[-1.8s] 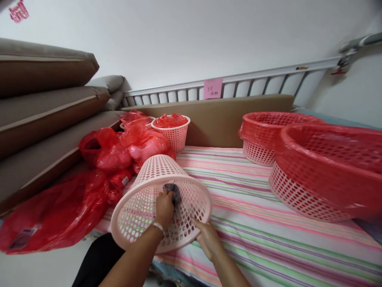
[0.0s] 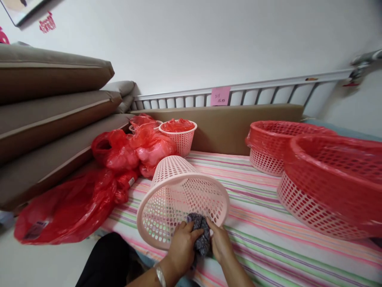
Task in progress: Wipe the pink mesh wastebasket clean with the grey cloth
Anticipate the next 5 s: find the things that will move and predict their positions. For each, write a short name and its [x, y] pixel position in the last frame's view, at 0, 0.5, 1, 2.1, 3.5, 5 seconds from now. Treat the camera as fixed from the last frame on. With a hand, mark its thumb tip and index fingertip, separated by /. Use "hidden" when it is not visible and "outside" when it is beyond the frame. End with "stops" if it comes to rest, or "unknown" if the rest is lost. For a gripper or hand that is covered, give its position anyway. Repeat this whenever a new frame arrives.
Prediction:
grey cloth: [200, 232] [201, 231] [189, 195] [194, 223] [198, 225] [202, 228]
left hand: [194, 238]/[206, 230] [193, 238]/[205, 229] [187, 197]/[190, 192] [184, 232]/[195, 221] [190, 233]/[202, 223] [192, 231]/[204, 223]
right hand: [206, 215]/[206, 210] [213, 205]/[213, 202] [213, 208]/[211, 204] [208, 209]/[206, 205] [212, 207]/[211, 203] [213, 207]/[213, 201]

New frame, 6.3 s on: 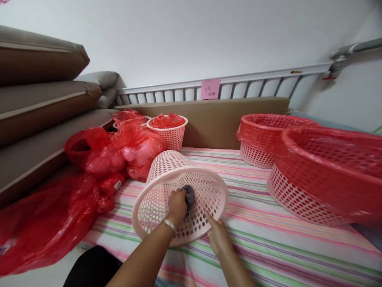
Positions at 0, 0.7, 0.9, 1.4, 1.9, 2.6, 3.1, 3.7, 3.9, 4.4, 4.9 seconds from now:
pink mesh wastebasket: [178, 199] [179, 196] [180, 197] [174, 204] [174, 200] [175, 199] [175, 198] [179, 200] [181, 199] [162, 203] [168, 202]
grey cloth: [188, 198] [187, 192] [197, 219] [184, 225] [177, 186] [193, 221] [181, 183] [201, 239] [201, 234] [169, 185] [190, 224]
left hand: [184, 198]/[189, 194] [184, 196]/[188, 191] [190, 221]/[198, 215] [178, 224]/[185, 220] [178, 188]/[176, 184] [186, 221]/[194, 214] [182, 184]/[180, 178] [191, 248]/[204, 235] [190, 240]/[201, 227] [170, 187]/[168, 182] [182, 229]/[189, 220]
right hand: [205, 210]/[205, 204] [203, 210]/[204, 203] [205, 210]/[205, 203] [205, 212]/[204, 205] [204, 211]/[203, 204] [203, 212]/[203, 205] [204, 209]/[202, 205] [211, 206]/[210, 202] [213, 205]/[212, 202] [197, 211]/[195, 207] [198, 211]/[197, 207]

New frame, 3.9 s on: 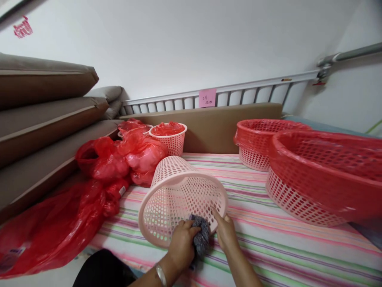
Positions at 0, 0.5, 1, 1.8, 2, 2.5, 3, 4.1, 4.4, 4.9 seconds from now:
pink mesh wastebasket: [181, 202] [164, 206] [169, 205] [172, 204] [175, 203] [177, 203] [173, 204] [174, 205] [179, 204] [168, 207]
grey cloth: [201, 236] [171, 190] [191, 227] [176, 190] [178, 194] [199, 236] [182, 200] [194, 233] [195, 242] [173, 190]
left hand: [191, 241]/[202, 229] [172, 191]/[170, 187] [183, 231]/[190, 223] [177, 191]/[175, 186] [180, 195]/[178, 191] [192, 241]/[201, 234] [176, 201]/[180, 195] [187, 238]/[196, 232] [190, 248]/[199, 242] [173, 191]/[172, 187]
right hand: [211, 207]/[211, 205] [196, 213]/[195, 210] [197, 213]/[198, 210] [202, 212]/[201, 209] [202, 211]/[202, 209] [202, 211]/[204, 206] [200, 213]/[199, 209] [199, 212]/[199, 207] [205, 208]/[205, 205] [195, 214]/[193, 210]

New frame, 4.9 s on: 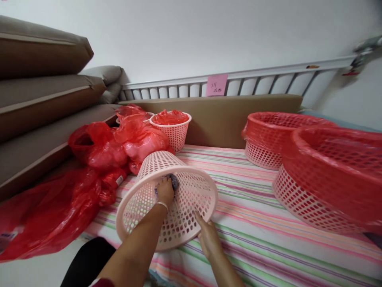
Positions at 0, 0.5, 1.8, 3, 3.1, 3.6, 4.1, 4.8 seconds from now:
grey cloth: [173, 183] [191, 242] [188, 219] [178, 192] [182, 202] [179, 193] [176, 187] [191, 232]
left hand: [173, 184]/[171, 180] [179, 244]/[191, 235] [182, 223]/[188, 216] [177, 194]/[178, 191] [177, 207]/[183, 202] [175, 196]/[179, 190] [176, 189]/[176, 186] [182, 233]/[192, 225]
right hand: [195, 211]/[193, 206] [196, 211]/[194, 207] [195, 213]/[193, 207] [201, 208]/[200, 204] [200, 210]/[200, 204] [196, 215]/[194, 208] [196, 213]/[194, 208] [205, 207]/[205, 202]

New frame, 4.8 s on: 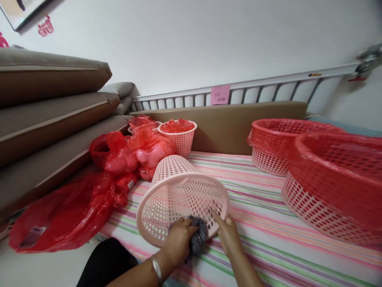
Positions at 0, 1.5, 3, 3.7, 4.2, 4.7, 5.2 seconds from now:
pink mesh wastebasket: [181, 201] [182, 200] [180, 199] [179, 204] [173, 202] [175, 202] [177, 206]
grey cloth: [199, 234] [188, 190] [185, 183] [203, 244] [184, 190] [187, 196] [196, 240]
left hand: [190, 235]/[200, 228] [184, 189]/[186, 187] [185, 184]/[185, 182] [193, 244]/[207, 239] [180, 190]/[183, 187] [183, 198]/[186, 194] [187, 236]/[198, 234]
right hand: [212, 209]/[212, 206] [208, 215]/[208, 209] [209, 213]/[208, 210] [213, 210]/[210, 208] [205, 213]/[202, 210] [207, 212]/[204, 210] [212, 209]/[210, 208]

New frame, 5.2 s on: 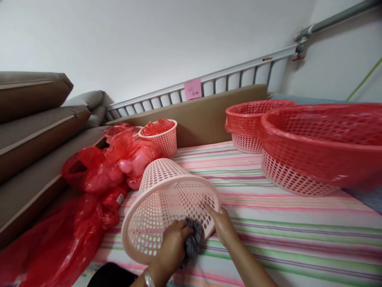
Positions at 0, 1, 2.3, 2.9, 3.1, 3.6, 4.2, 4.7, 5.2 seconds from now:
grey cloth: [194, 238] [186, 209] [192, 233] [183, 197] [178, 186] [178, 189] [189, 219] [183, 209] [174, 194]
left hand: [185, 238]/[195, 232] [182, 210]/[187, 204] [193, 219]/[190, 210] [177, 193]/[179, 182] [175, 185]/[176, 179] [177, 191]/[175, 185] [185, 211]/[186, 210] [178, 201]/[180, 201] [174, 188]/[171, 187]
right hand: [203, 204]/[203, 202] [202, 208]/[201, 205] [202, 208]/[202, 203] [200, 208]/[200, 205] [198, 210]/[197, 206] [198, 207]/[198, 204] [199, 209]/[199, 204] stops

